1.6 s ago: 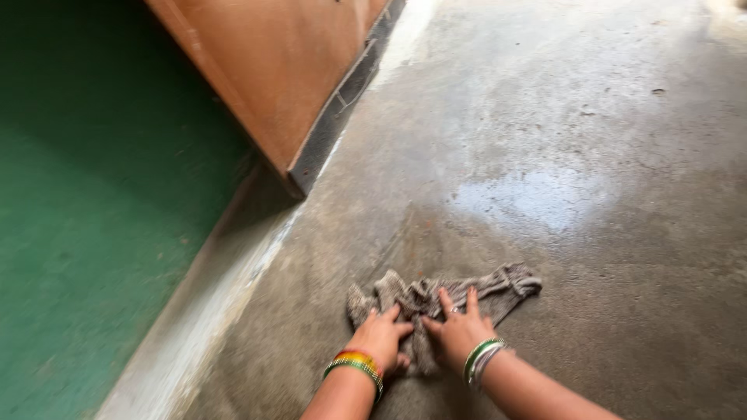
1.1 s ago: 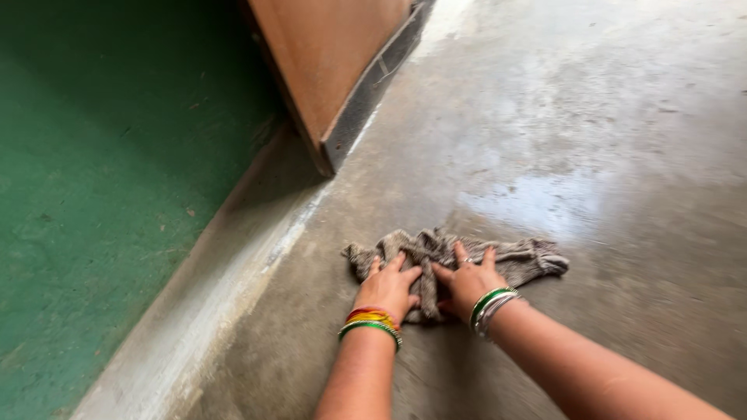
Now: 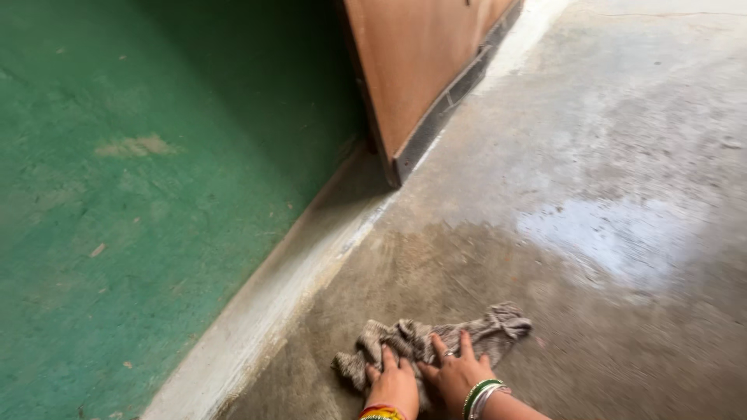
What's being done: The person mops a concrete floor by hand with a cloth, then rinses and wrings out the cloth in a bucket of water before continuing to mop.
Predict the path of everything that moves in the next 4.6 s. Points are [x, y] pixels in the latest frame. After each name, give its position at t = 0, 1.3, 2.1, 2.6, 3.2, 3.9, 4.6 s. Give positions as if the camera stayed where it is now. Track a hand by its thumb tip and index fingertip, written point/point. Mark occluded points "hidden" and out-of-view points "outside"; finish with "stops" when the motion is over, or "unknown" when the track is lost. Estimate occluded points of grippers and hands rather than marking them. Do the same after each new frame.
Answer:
grey-brown mop cloth: [423, 344] [532, 327] [570, 224] [665, 356] [675, 278] [712, 344] [730, 292]
left hand: [408, 378]/[402, 362] [513, 379]/[527, 340] [547, 242]/[552, 223] [652, 391]/[653, 360] [661, 291]/[660, 271] [678, 364]/[696, 342] [702, 298]/[711, 287]
right hand: [438, 400]/[422, 365] [546, 379]/[536, 334] [578, 258]/[575, 231] [693, 417]/[664, 364] [676, 323]/[669, 278] [721, 401]/[714, 347] [725, 333]/[724, 288]

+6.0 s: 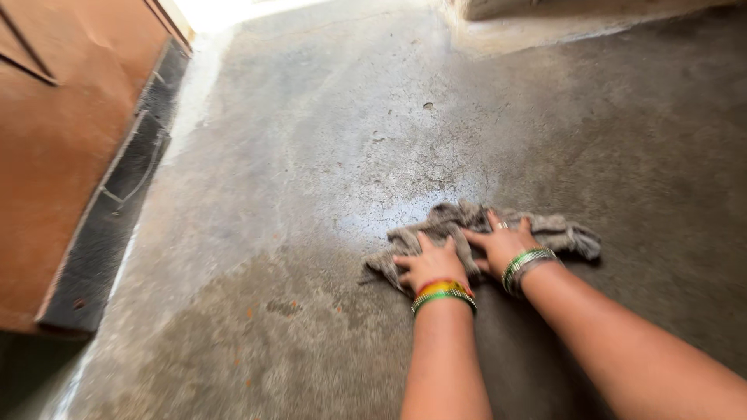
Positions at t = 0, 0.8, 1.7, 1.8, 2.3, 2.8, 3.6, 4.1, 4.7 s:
grey-brown mop cloth: [467, 237] [446, 297] [383, 194] [384, 190] [403, 296] [394, 303] [395, 290] [445, 247] [553, 165]
left hand: [452, 256]/[450, 237] [423, 330]/[435, 303] [368, 207]/[374, 195] [370, 204]/[374, 193] [382, 330]/[396, 305] [381, 346]/[389, 315] [391, 323]/[389, 320] [409, 269]/[394, 244] [515, 223]/[492, 169]
right hand: [476, 266]/[463, 231] [462, 347]/[443, 300] [393, 224]/[384, 192] [393, 219]/[385, 189] [419, 342]/[398, 302] [414, 353]/[393, 306] [418, 311]/[396, 298] [453, 245]/[490, 166] [620, 80]/[583, 51]

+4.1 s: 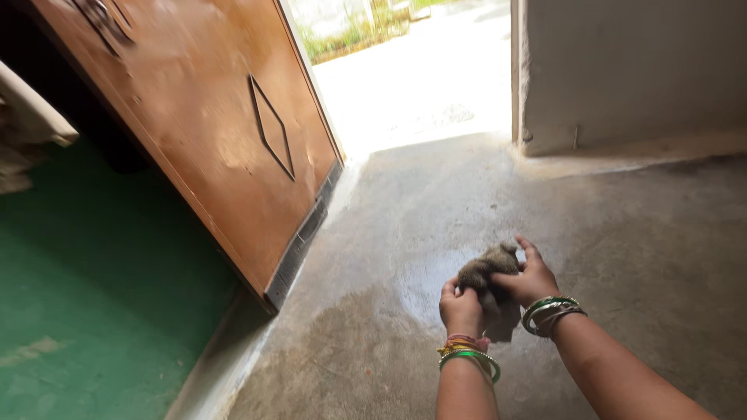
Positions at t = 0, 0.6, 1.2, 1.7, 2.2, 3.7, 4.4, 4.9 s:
grey-brown mop cloth: [491, 280] [521, 225] [531, 242] [554, 244] [572, 263] [476, 264] [446, 265] [459, 292]
left hand: [470, 290]/[462, 277] [507, 241]/[502, 226] [489, 252]/[472, 231] [478, 216]/[463, 234] [578, 305]/[539, 228] [411, 251]/[417, 251] [397, 243]/[397, 243] [411, 272]/[412, 268]
right hand: [495, 276]/[518, 239] [532, 201]/[533, 191] [549, 199]/[553, 182] [580, 157]/[557, 184] [559, 208]/[546, 225] [510, 218]/[495, 215] [501, 225]/[486, 226] [494, 254]/[489, 256]

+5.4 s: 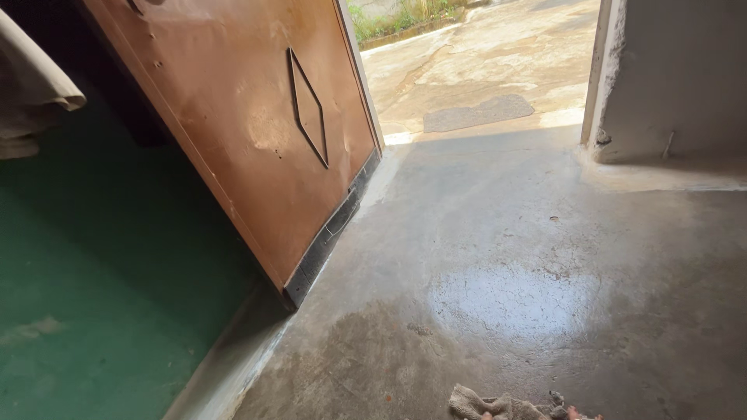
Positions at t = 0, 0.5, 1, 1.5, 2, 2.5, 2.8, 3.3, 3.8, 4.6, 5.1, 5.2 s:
grey-brown mop cloth: [514, 411] [498, 319] [519, 367] [506, 388] [461, 303] [465, 360] [460, 387] [434, 321] [459, 357] [447, 310] [473, 324] [499, 349]
left hand: outside/[509, 397] [485, 325]/[487, 300] [509, 409]/[499, 354] [484, 407]/[488, 383] [455, 332]/[451, 295] [459, 407]/[453, 360] [446, 414]/[450, 381] [434, 356]/[423, 314] [455, 406]/[445, 353] [440, 335]/[438, 297] [459, 339]/[460, 321] [486, 374]/[485, 347]
right hand: outside/[532, 377] [502, 335]/[501, 301] [536, 397]/[529, 364] [515, 412]/[502, 381] [466, 315]/[459, 295] [482, 383]/[462, 361] [478, 415]/[460, 385] [448, 332]/[430, 316] [474, 374]/[453, 356] [460, 325]/[444, 300] [487, 348]/[470, 315] [515, 382]/[495, 343]

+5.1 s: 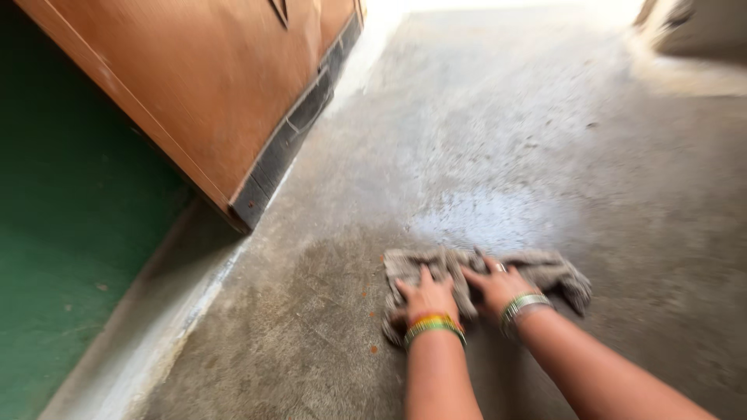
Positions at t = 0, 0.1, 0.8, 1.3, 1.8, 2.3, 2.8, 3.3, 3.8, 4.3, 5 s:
grey-brown mop cloth: [467, 280] [497, 315] [540, 288] [551, 277] [653, 385] [626, 243] [654, 299] [746, 353] [746, 254] outside outside
left hand: [448, 298]/[451, 275] [479, 346]/[480, 310] [523, 308]/[532, 273] [541, 310]/[536, 270] [646, 409]/[632, 363] [628, 263]/[606, 221] [651, 341]/[626, 276] outside/[718, 313] outside/[716, 229] outside outside
right hand: [481, 310]/[463, 268] [512, 355]/[492, 304] [547, 307]/[545, 269] [563, 307]/[555, 263] outside/[654, 364] [628, 270]/[622, 231] [651, 334]/[641, 284] [742, 375]/outside [734, 277]/[731, 238] outside outside

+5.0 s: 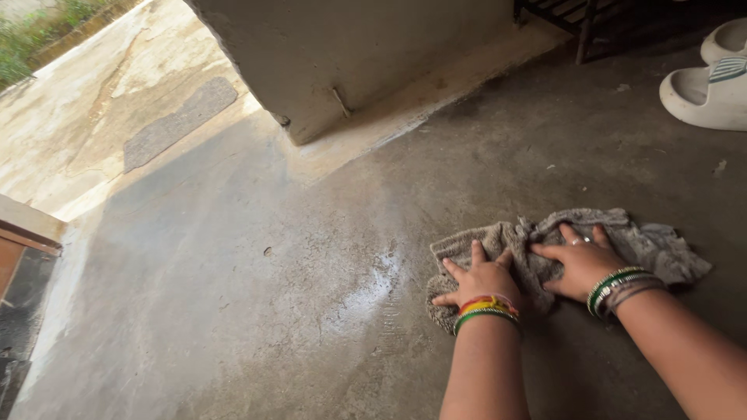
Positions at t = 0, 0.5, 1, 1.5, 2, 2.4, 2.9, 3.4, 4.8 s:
grey-brown mop cloth: [536, 259] [584, 323] [669, 359] [607, 231] [465, 373] [388, 281] [371, 243] outside [326, 400]
left hand: [522, 305]/[510, 248] [566, 382]/[561, 312] outside/[645, 342] [604, 285]/[588, 226] outside/[442, 381] [395, 339]/[368, 288] [370, 286]/[348, 248] outside outside/[313, 411]
right hand: [544, 287]/[531, 248] [602, 367]/[587, 311] [683, 411]/[666, 345] [615, 259]/[606, 219] outside/[453, 371] [399, 307]/[381, 270] [384, 263]/[372, 236] outside outside/[331, 390]

